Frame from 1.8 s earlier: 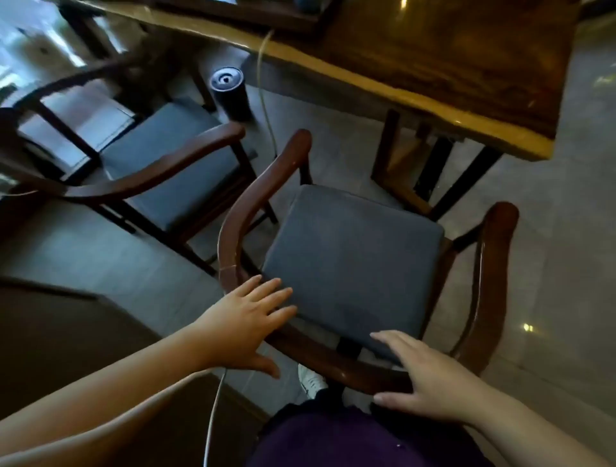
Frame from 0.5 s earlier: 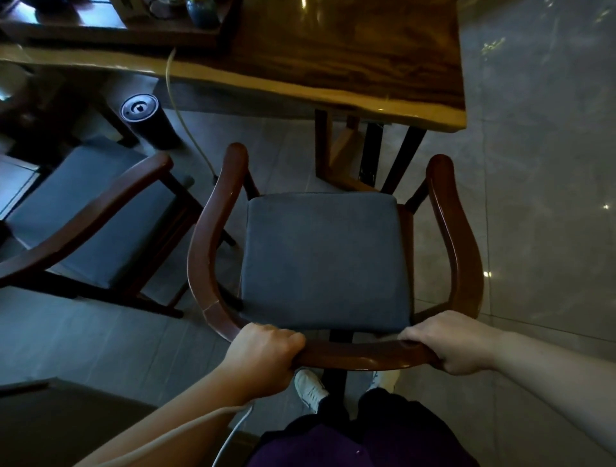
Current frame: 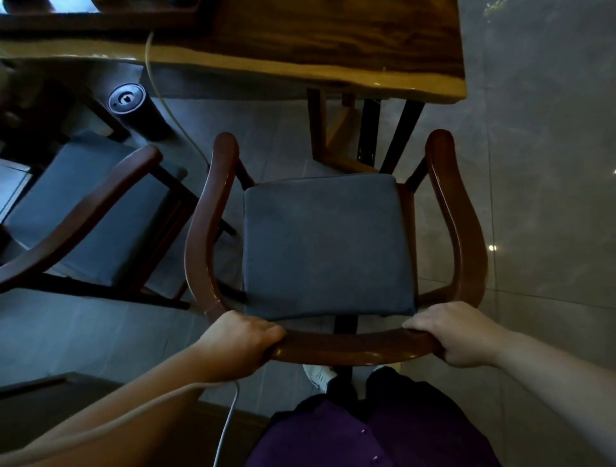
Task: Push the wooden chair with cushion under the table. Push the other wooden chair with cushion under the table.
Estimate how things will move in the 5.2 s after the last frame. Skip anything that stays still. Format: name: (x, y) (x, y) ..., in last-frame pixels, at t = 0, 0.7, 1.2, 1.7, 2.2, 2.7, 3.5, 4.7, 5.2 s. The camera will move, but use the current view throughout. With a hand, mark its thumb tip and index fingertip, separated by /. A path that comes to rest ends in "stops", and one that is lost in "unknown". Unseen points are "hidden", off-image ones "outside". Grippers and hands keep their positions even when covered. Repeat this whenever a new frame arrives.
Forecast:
wooden armchair with gray cushion: (330, 250) (317, 233) (332, 221) (327, 212) (317, 200) (318, 198) (322, 204) (319, 191) (319, 191)
left hand: (274, 350)/(282, 337) (237, 300)/(242, 291) (286, 293)/(286, 291) (271, 266)/(276, 264) (237, 240)/(249, 234) (244, 234)/(252, 231) (251, 248)/(258, 242) (122, 253)/(95, 210) (8, 271)/outside
right hand: (425, 341)/(395, 328) (385, 317)/(365, 302) (428, 292)/(409, 287) (410, 269)/(393, 267) (378, 261)/(363, 255) (383, 251)/(368, 248) (387, 267)/(374, 261) (164, 228)/(131, 192) (71, 249)/(41, 216)

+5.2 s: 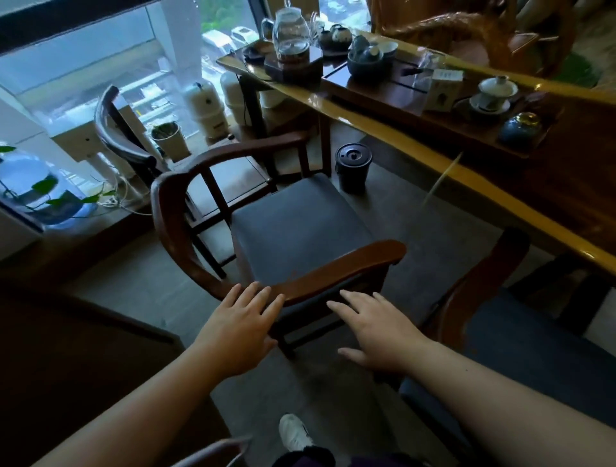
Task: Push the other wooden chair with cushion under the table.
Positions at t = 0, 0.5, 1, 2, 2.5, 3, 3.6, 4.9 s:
wooden armchair with gray cushion: (294, 236) (294, 236) (294, 236) (297, 248) (320, 249) (325, 254) (332, 241) (358, 254)
left hand: (284, 335)/(286, 286) (218, 298)/(228, 254) (177, 261)/(200, 224) (170, 220)/(178, 226) (211, 255)/(215, 247) (199, 231)/(204, 228) (207, 188)/(217, 193) (246, 218)/(248, 217)
right hand: (336, 346)/(327, 294) (273, 302)/(269, 261) (225, 295)/(232, 257) (223, 301)/(232, 296) (300, 315)/(299, 309) (249, 292)/(266, 280) (240, 252)/(253, 252) (314, 294)/(310, 290)

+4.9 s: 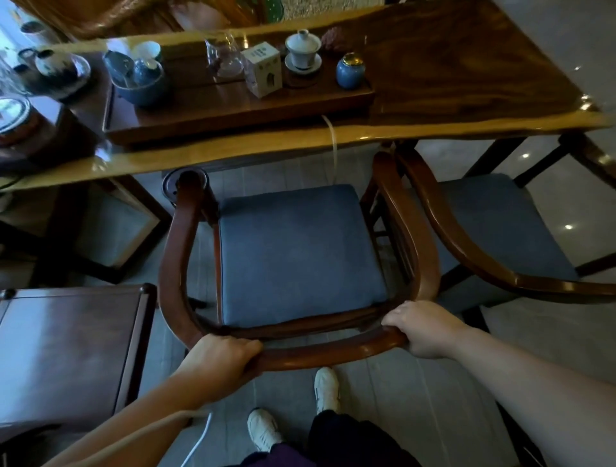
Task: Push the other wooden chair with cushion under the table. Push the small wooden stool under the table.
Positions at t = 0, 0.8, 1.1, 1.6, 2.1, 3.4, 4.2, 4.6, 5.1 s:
small wooden stool with backrest: (67, 358) (67, 358) (67, 358) (67, 358) (67, 358) (47, 369) (56, 359) (82, 345) (92, 342)
left hand: (260, 363)/(253, 359) (265, 368)/(263, 350) (261, 371)/(236, 317) (156, 430)/(130, 361) outside outside outside outside outside
right hand: (402, 340)/(394, 341) (390, 349)/(385, 333) (351, 376)/(328, 299) (200, 436)/(160, 357) outside outside outside outside outside

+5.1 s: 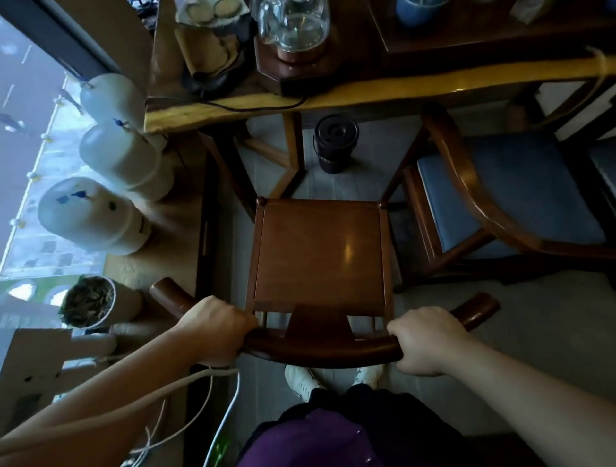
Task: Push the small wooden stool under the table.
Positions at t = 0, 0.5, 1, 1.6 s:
small wooden stool with backrest: (321, 265) (326, 244) (335, 228) (339, 223)
left hand: (246, 338)/(256, 330) (260, 303)/(262, 301) (289, 270)/(293, 270) (309, 267)/(312, 266)
right hand: (397, 361)/(397, 352) (404, 323)/(404, 317) (429, 281)/(428, 277) (449, 263)/(448, 259)

